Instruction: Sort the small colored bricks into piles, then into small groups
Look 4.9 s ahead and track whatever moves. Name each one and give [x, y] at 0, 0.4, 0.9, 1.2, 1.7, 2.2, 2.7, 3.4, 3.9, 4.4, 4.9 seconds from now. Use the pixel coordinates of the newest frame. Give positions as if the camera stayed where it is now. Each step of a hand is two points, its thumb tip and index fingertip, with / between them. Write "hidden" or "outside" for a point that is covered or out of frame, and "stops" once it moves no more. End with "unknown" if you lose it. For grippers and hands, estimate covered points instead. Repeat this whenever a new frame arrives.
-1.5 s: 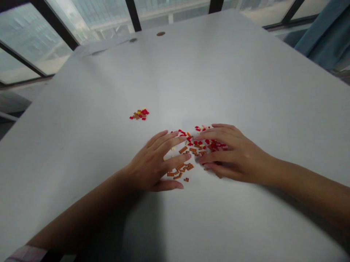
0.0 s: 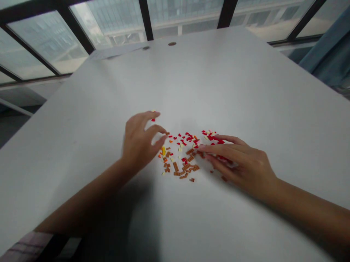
small brown brick: [167, 133] [144, 122] [143, 121] [145, 121] [148, 120] stops
left hand: [164, 134]/[164, 134] [142, 123]/[138, 123] [139, 124]/[144, 123] [164, 142]/[168, 138] [176, 174]/[181, 142] stops
right hand: [209, 156]/[198, 152] [212, 155]/[201, 151] [221, 144]/[211, 140] [219, 146]/[207, 144] [223, 150]/[203, 150] [225, 149]/[209, 155] [220, 153]/[202, 151] [224, 153]/[207, 154] [226, 158]/[220, 171] [230, 149]/[221, 161] [232, 146]/[217, 153]

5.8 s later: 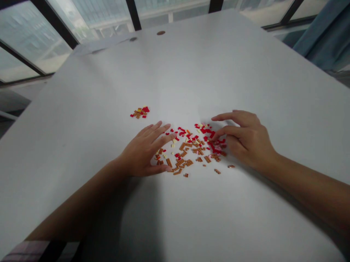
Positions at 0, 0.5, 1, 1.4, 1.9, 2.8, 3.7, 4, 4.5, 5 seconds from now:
small brown brick: [224, 154] [224, 154] [224, 154] [224, 154] [221, 153] [194, 166] [136, 121] [134, 119] [135, 119] [137, 115]
left hand: [171, 172]/[175, 138] [171, 172]/[175, 138] [172, 171]/[175, 137] [172, 171]/[176, 138] [167, 148]/[169, 146] [191, 165]/[189, 163] [134, 121]/[133, 121] [133, 120]/[128, 121] [132, 121]/[131, 122] [133, 121]/[134, 117]
right hand: [229, 135]/[215, 141] [232, 135]/[217, 143] [232, 129]/[229, 145] [226, 153]/[224, 145] [222, 153]/[218, 152] [199, 162]/[196, 160] [209, 143]/[201, 132] [210, 143]/[202, 133] [224, 125]/[215, 126] [217, 134]/[212, 130]

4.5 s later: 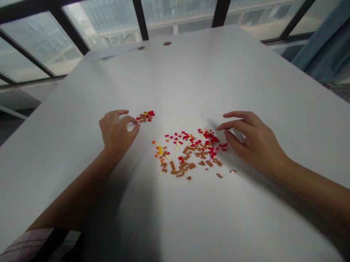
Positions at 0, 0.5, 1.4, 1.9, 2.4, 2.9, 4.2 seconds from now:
small red brick: hidden hidden hidden [209, 139] [205, 139] [205, 140] [141, 124]
left hand: [137, 123]/[136, 124] [138, 123]/[139, 119] [140, 124]/[139, 124] [141, 125]/[142, 126] [146, 126]/[146, 127] [163, 137]/[162, 137] [138, 126]/[138, 124]
right hand: [225, 131]/[217, 131] [219, 139]/[213, 135] [215, 138]/[213, 138] [212, 139]/[211, 139] [209, 138]/[206, 139] [208, 139]/[206, 139] [217, 135]/[209, 131]

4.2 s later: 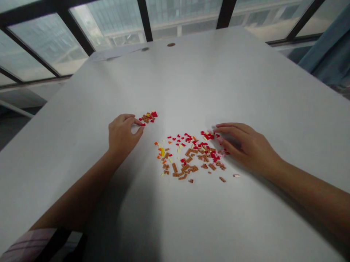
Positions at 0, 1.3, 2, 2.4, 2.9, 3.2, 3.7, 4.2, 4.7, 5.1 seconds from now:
left hand: [141, 127]/[140, 125] [147, 129]/[142, 120] stops
right hand: [220, 139]/[212, 134] [220, 141]/[207, 140] [232, 138]/[215, 135] [226, 138]/[213, 136] [223, 141]/[213, 138] [227, 139]/[214, 141] [221, 150]/[201, 151] [226, 148]/[205, 152] [228, 150]/[218, 166] [226, 153]/[213, 164]

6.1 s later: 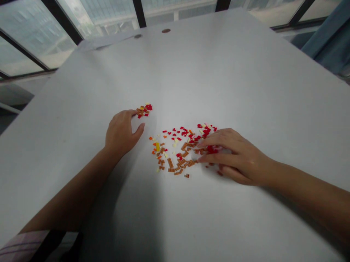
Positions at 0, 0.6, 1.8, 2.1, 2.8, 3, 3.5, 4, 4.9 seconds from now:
right hand: [214, 162]/[200, 161] [207, 171]/[195, 167] [197, 167]/[187, 145] [199, 164]/[190, 138] [200, 160]/[193, 137] [201, 159]/[193, 141] [200, 157]/[195, 138] [201, 151]/[199, 130] [213, 138]/[204, 121]

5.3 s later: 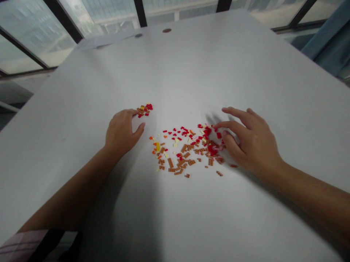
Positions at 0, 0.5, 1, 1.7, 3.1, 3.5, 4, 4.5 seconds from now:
right hand: [224, 132]/[211, 127] [224, 130]/[212, 128] [224, 131]/[211, 126] [217, 139]/[199, 134] [218, 138]/[205, 130] [224, 137]/[208, 139] [225, 139]/[208, 140] [225, 137]/[211, 139]

